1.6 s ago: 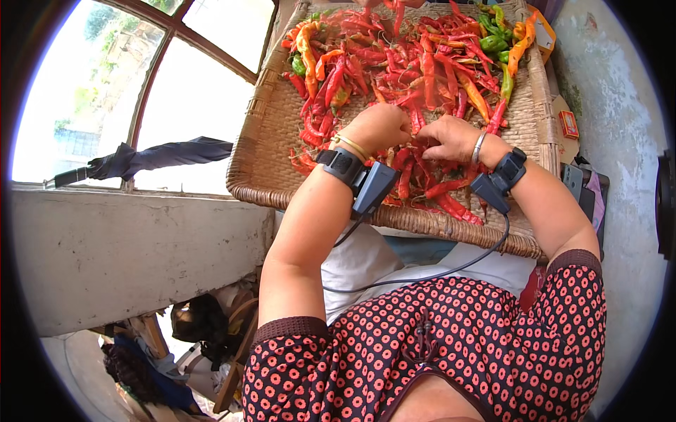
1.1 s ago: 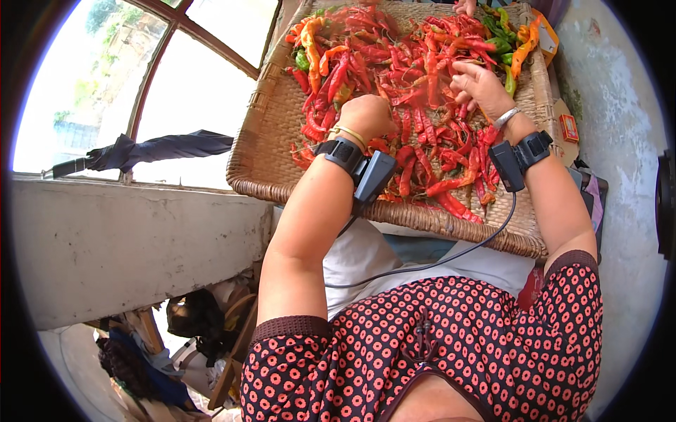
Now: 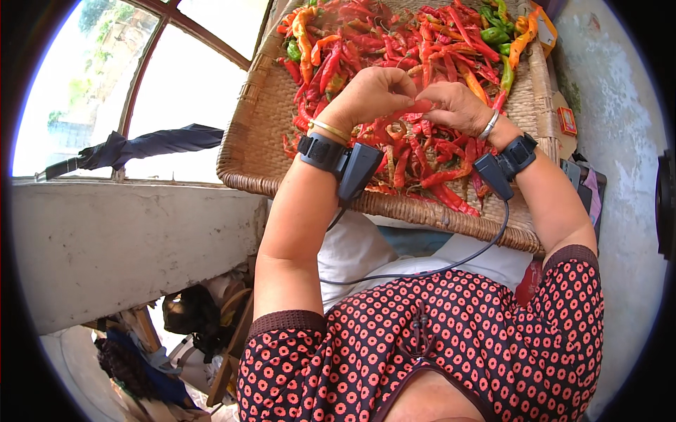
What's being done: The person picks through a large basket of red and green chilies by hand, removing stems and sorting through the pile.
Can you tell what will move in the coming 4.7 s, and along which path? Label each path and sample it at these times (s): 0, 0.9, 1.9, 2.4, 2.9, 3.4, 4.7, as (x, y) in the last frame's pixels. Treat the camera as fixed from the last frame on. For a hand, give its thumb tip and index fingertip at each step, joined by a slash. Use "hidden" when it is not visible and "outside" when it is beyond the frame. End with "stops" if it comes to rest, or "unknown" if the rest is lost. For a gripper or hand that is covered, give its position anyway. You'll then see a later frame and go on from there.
wrinkled yellow-orange pepper: (334, 84) (334, 84) (334, 84) (334, 84) hidden hidden (358, 81)
handful of red chilies: (418, 160) (421, 168) (414, 100) (412, 101) hidden hidden hidden
left hand: (410, 104)/(411, 98) (408, 165)/(400, 167) (396, 99)/(396, 88) (388, 107)/(392, 98) (357, 69)/(347, 68) (337, 74)/(328, 72) (358, 89)/(341, 88)
right hand: (425, 115)/(418, 100) (440, 196)/(432, 192) (438, 106)/(432, 91) (432, 90)/(437, 92) (403, 87)/(401, 88) (407, 120)/(404, 114) (414, 80)/(407, 81)

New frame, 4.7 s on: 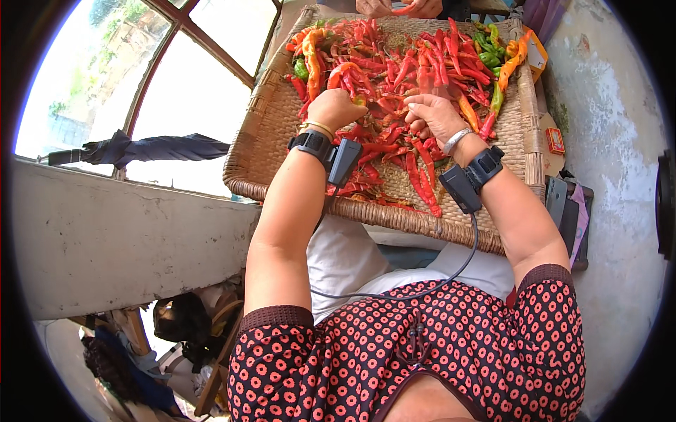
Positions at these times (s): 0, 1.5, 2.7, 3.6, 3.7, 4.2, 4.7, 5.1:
wrinkled yellow-orange pepper: (359, 101) (477, 61) (481, 51) hidden hidden (478, 64) (478, 64) (471, 59)
bunch of long red chilies: (452, 55) (452, 55) (452, 55) (452, 47) (445, 47) (417, 103) (425, 127) (425, 127)
left hand: (359, 110)/(343, 108) (357, 95)/(350, 91) (383, 127)/(381, 119) (387, 132)/(386, 125) (388, 133)/(388, 126) (388, 126)/(386, 119) (388, 113)/(387, 106) (396, 117)/(392, 107)
right hand: (411, 103)/(405, 104) (482, 78)/(487, 72) (451, 87)/(454, 71) (466, 67)/(464, 39) (458, 63)/(453, 44) (420, 98)/(416, 93) (415, 106)/(414, 94) (466, 85)/(466, 81)

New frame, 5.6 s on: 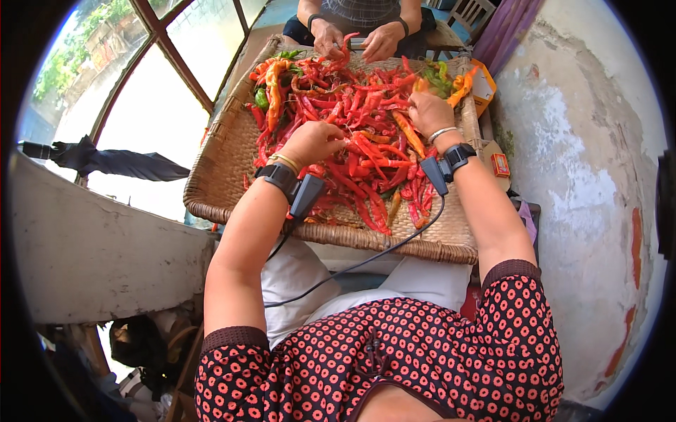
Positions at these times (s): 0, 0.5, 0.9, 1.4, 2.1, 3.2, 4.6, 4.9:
wrinkled yellow-orange pepper: (425, 87) (422, 100) stops
smooth orange-red chili: hidden hidden hidden (359, 99) (387, 118) (373, 81) hidden hidden
left hand: (344, 144)/(342, 138) (382, 139)/(371, 132) (348, 110)/(338, 97) (360, 111)/(358, 115) (335, 153)/(347, 154) (344, 149)/(337, 143) (364, 146)/(365, 143) (367, 147)/(363, 146)
right hand: (414, 111)/(415, 107) (381, 110)/(381, 116) (406, 107)/(404, 115) (396, 116)/(390, 122) (395, 132)/(394, 131) (403, 106)/(401, 87) (371, 142)/(362, 130) (376, 152)/(367, 149)

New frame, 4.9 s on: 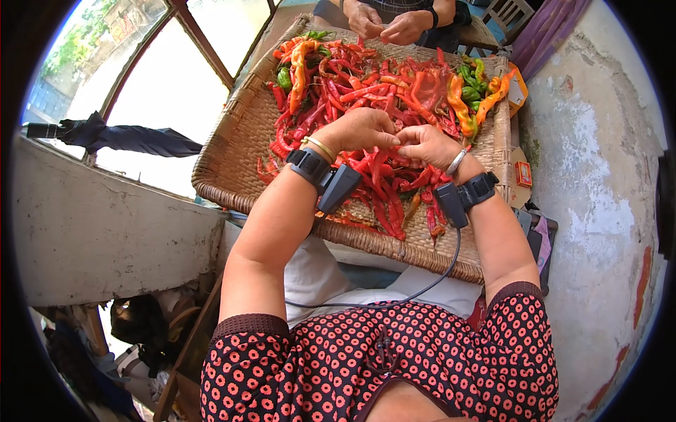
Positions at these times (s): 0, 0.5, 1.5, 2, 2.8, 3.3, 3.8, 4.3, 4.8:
curved red chili: hidden hidden hidden (396, 127) (416, 100) hidden hidden hidden hidden
left hand: (393, 142)/(388, 139) (371, 165)/(364, 152) (375, 155)/(374, 144) (376, 150)/(372, 144) (365, 139)/(357, 137) (373, 168)/(372, 160) (374, 148)/(379, 143) (374, 152)/(365, 144) (380, 154)/(379, 148)
right hand: (402, 148)/(392, 143) (414, 124)/(411, 111) (403, 158)/(404, 152) (403, 136)/(399, 133) (414, 123)/(410, 118) (396, 174)/(395, 163) (403, 169)/(404, 164) (418, 153)/(419, 152) (391, 148)/(383, 140)

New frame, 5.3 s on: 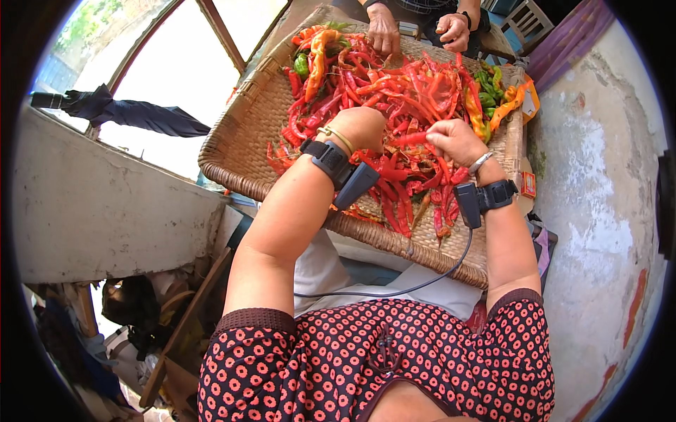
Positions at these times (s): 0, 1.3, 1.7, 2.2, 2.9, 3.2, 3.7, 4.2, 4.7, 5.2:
tapered red chili: hidden (393, 179) (398, 163) (420, 103) (414, 116) hidden hidden hidden hidden hidden
left hand: (379, 152)/(375, 142) (383, 127)/(380, 126) (380, 114)/(376, 115) (403, 86)/(399, 84) (382, 148)/(373, 137) (387, 144)/(383, 138) (406, 128)/(400, 119) (374, 163)/(367, 155) (377, 175)/(371, 165) (373, 157)/(370, 155)
right hand: (428, 137)/(428, 144) (401, 181)/(395, 171) (408, 175)/(409, 174) (430, 109)/(424, 102) (454, 94)/(444, 87) (416, 138)/(412, 121) (409, 156)/(408, 158) (404, 169)/(400, 154) (403, 181)/(404, 170) (420, 150)/(418, 149)

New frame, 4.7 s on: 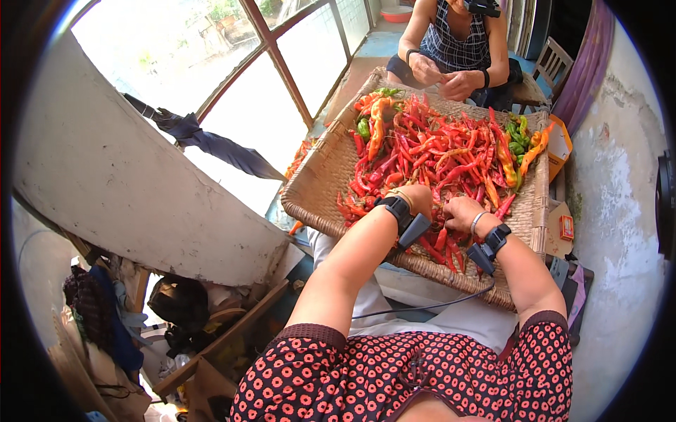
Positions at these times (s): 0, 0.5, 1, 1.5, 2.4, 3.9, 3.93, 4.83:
left hand: (428, 223)/(423, 215) (425, 206)/(423, 205) (441, 200)/(443, 198) (425, 197)/(425, 193) (405, 201)/(407, 195) (425, 150)/(425, 137) (427, 156)/(426, 142) (429, 191)/(430, 182)
right hand: (449, 228)/(451, 219) (462, 198)/(461, 198) (446, 197)/(442, 196) (457, 201)/(452, 201) (443, 231)/(439, 222) (455, 225)/(457, 212) (457, 225)/(458, 212) (471, 192)/(463, 189)

